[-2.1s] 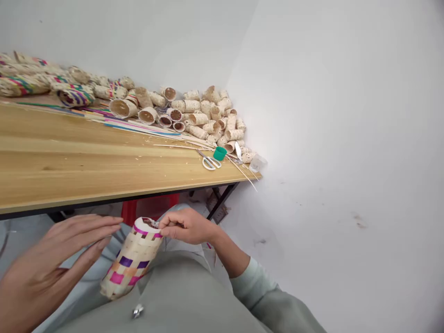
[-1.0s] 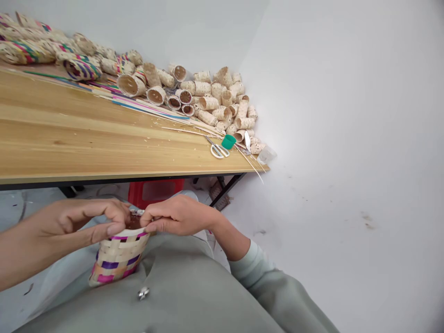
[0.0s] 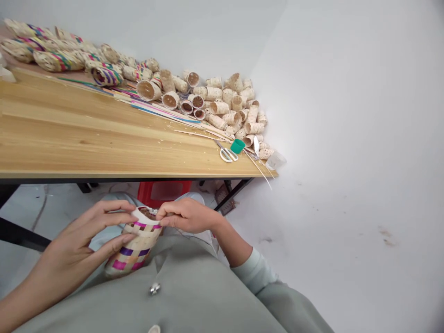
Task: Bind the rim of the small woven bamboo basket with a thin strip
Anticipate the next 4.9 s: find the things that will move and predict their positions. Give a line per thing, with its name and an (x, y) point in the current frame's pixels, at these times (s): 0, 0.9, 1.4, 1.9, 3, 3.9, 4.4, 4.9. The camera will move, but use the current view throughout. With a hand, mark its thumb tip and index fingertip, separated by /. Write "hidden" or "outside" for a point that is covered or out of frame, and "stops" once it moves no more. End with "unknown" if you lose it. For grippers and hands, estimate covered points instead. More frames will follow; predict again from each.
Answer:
small woven bamboo basket with pink and purple bands: (135, 243) (138, 251) (135, 250) (136, 247) (131, 253) (128, 253) stops
left hand: (126, 233)/(133, 222) (131, 249)/(135, 236) (124, 254)/(131, 240) (127, 250)/(131, 239) (142, 240)/(141, 236) (133, 228)/(140, 234) (131, 227)/(132, 236) unknown
right hand: (154, 225)/(159, 227) (152, 238)/(156, 238) (149, 239)/(151, 241) (142, 230)/(141, 233) (143, 233)/(143, 231) (141, 232)/(141, 228) (140, 232)/(139, 231) (138, 234)/(138, 229)

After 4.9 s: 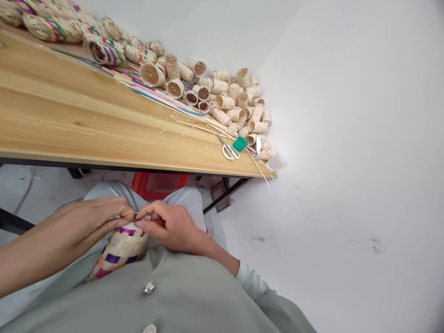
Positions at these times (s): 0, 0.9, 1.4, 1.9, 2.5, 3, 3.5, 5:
small woven bamboo basket with pink and purple bands: (122, 249) (117, 249) (115, 250) (115, 250) (105, 235) (130, 239) (126, 241) (129, 238)
right hand: (134, 227)/(135, 222) (132, 229)/(134, 227) (137, 222)/(130, 227) (126, 226)/(125, 230) (134, 214)/(135, 217) (133, 210)/(141, 215) (136, 218)/(138, 217) (141, 206)/(137, 207)

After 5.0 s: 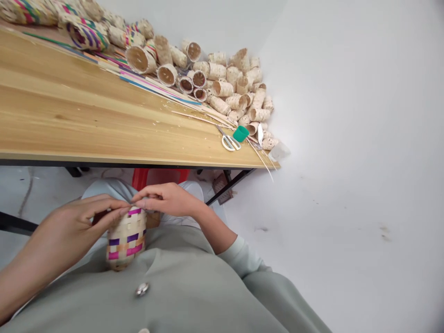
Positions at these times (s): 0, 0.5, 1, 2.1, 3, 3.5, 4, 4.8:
small woven bamboo basket with pink and purple bands: (126, 237) (129, 236) (131, 236) (133, 236) (133, 236) (131, 235) (110, 230) (68, 220)
thin binding strip: hidden (148, 210) (146, 219) (146, 224) (146, 222) (144, 214) hidden hidden
left hand: (126, 211)/(126, 215) (132, 212)/(129, 214) (131, 217)/(124, 222) (126, 222)/(124, 227) (131, 218)/(127, 223) (130, 212)/(129, 214) unknown
right hand: (137, 203)/(134, 204) (155, 196)/(145, 200) (144, 206)/(138, 210) (140, 212)/(139, 220) (142, 209)/(141, 212) (131, 208)/(126, 206) (155, 209)/(153, 220) (249, 200)/(250, 203)

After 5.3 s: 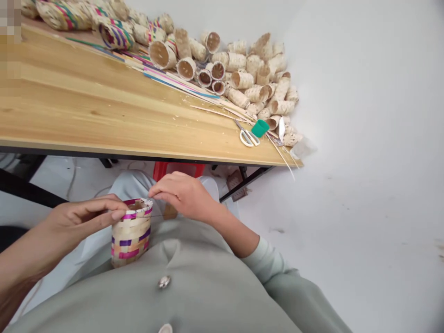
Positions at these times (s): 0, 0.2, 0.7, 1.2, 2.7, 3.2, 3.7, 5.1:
left hand: (126, 214)/(123, 216) (130, 214)/(129, 220) (131, 212)/(130, 223) (130, 214)/(132, 224) (132, 220)/(129, 230) (133, 218)/(128, 231) (130, 219)/(128, 227) (133, 213)/(133, 217)
right hand: (153, 194)/(150, 200) (147, 198)/(141, 204) (145, 202)/(140, 210) (145, 202)/(140, 211) (148, 217)/(148, 209) (156, 205)/(161, 209) (191, 189)/(189, 188) (139, 208)/(143, 214)

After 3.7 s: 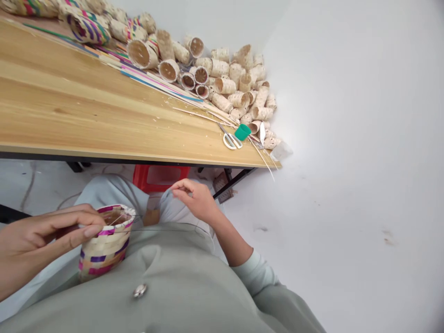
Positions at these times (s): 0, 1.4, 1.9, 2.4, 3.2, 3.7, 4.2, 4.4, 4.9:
small woven bamboo basket with pink and purple bands: (105, 243) (106, 245) (103, 244) (19, 188) (51, 207) (98, 238) stops
thin binding strip: (119, 218) hidden hidden (83, 199) (101, 203) (112, 205) hidden hidden hidden
left hand: (101, 227)/(99, 236) (105, 220)/(106, 225) (101, 216)/(104, 216) (41, 197)/(45, 197) (31, 196)/(42, 202) (92, 210)/(90, 217) (77, 213)/(80, 210) (83, 220)/(84, 218) (92, 219)/(97, 219)
right hand: (173, 192)/(171, 192) (114, 215)/(118, 220) (103, 209)/(101, 215) (167, 224)/(168, 227) (236, 210)/(237, 212) (109, 213)/(104, 208) (105, 208)/(105, 213) (105, 208)/(105, 213) (109, 212)/(107, 216)

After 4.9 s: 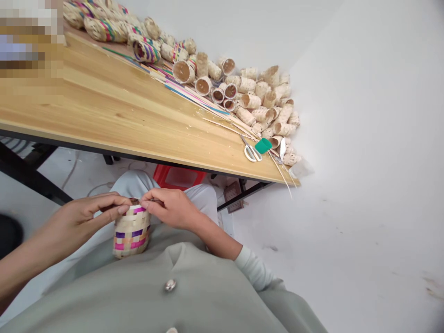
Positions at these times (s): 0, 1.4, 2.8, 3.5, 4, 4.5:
small woven bamboo basket with pink and purple bands: (131, 229) (135, 230) (136, 233) (94, 182) (75, 187) (123, 226)
left hand: (129, 210)/(129, 210) (140, 213)/(136, 214) (139, 212)/(136, 214) (96, 184)/(98, 182) (70, 185)/(76, 188) (125, 202)/(120, 209)
right hand: (141, 205)/(140, 209) (150, 201)/(147, 207) (140, 208)/(138, 205) (183, 225)/(181, 229) (259, 228)/(264, 234) (164, 197)/(158, 199)

